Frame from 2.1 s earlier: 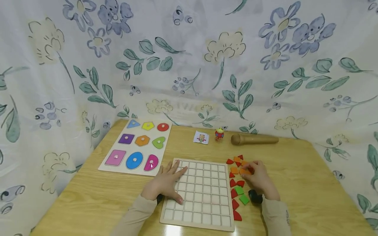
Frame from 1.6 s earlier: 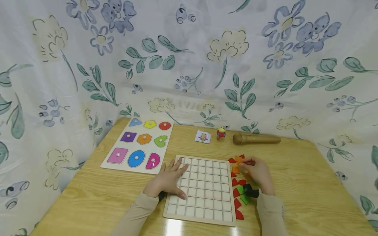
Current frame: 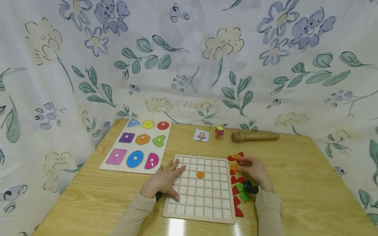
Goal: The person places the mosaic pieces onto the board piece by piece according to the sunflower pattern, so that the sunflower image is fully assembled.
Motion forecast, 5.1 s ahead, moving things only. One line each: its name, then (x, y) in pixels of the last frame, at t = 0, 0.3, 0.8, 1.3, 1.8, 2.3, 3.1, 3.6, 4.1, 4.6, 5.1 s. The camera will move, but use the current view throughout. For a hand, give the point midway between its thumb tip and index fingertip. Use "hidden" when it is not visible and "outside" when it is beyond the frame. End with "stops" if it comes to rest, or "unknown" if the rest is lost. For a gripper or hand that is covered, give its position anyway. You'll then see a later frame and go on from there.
orange square mosaic piece: (234, 167) (235, 167) (232, 159) (203, 166) (200, 168) stops
orange square mosaic piece: (245, 161) (245, 161) (245, 161) (245, 161) (245, 161) (244, 161) (243, 162) (232, 165) (211, 173) (208, 176) (208, 176)
right hand: (234, 166) (232, 169) (229, 161) (202, 165) (199, 164) (236, 156) (242, 164) (231, 166) (210, 172) (206, 176) (218, 159)

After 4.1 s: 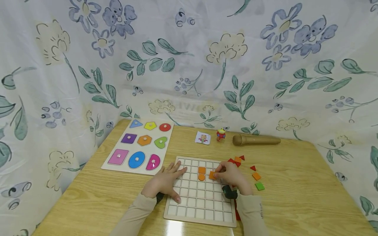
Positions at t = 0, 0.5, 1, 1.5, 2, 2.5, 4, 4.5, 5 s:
orange square mosaic piece: (238, 159) (238, 159) (242, 160) (245, 161) (248, 162) (241, 161) (241, 161) (209, 166) (192, 176)
right hand: (211, 174) (207, 178) (220, 161) (234, 158) (247, 162) (244, 162) (239, 162) (208, 166) (191, 176)

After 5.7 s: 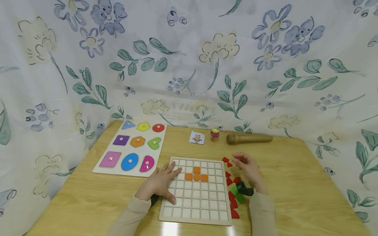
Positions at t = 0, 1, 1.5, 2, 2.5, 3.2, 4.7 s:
orange square mosaic piece: hidden (259, 174) (251, 171) (216, 173) (200, 183) (196, 185) (196, 185)
right hand: (229, 157) (256, 176) (249, 170) (214, 171) (197, 180) (196, 182) (248, 182)

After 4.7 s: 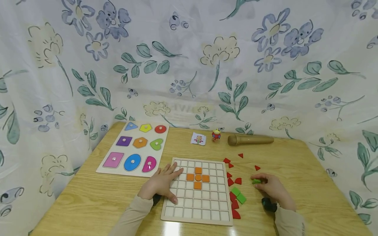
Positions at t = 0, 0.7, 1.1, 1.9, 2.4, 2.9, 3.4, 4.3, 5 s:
green square mosaic piece: (256, 182) (236, 169) (214, 175) (198, 194) stops
green square mosaic piece: (236, 191) (236, 191) (236, 191) (236, 191) (236, 191) (236, 190) (239, 190) (224, 184) (198, 202)
right hand: (249, 182) (233, 170) (210, 174) (199, 190) (233, 183) (231, 190) (232, 191) (221, 182) (195, 198)

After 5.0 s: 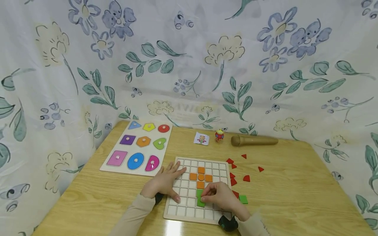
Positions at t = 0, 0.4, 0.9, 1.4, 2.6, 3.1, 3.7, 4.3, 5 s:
green square mosaic piece: (243, 199) (243, 199) (243, 199) (243, 199) (215, 210) (200, 213) stops
red quarter-circle mosaic piece: (247, 178) (247, 178) (247, 178) (247, 178) (247, 178) (247, 178) (247, 179) (247, 180) (226, 186)
right hand: (198, 198) (195, 202) (212, 188) (243, 196) (211, 208) (198, 213) (239, 179) (243, 178) (223, 184)

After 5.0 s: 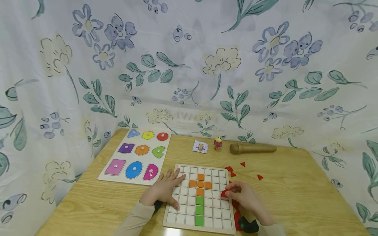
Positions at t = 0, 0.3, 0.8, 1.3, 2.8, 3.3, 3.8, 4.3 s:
red quarter-circle mosaic piece: (225, 194) (210, 200) (209, 202) stops
red quarter-circle mosaic piece: (233, 190) (233, 190) (233, 190) (233, 190) (221, 198) (217, 203) stops
right hand: (222, 192) (206, 199) (204, 201) (231, 186) (216, 197) (213, 199) (232, 199) (232, 202)

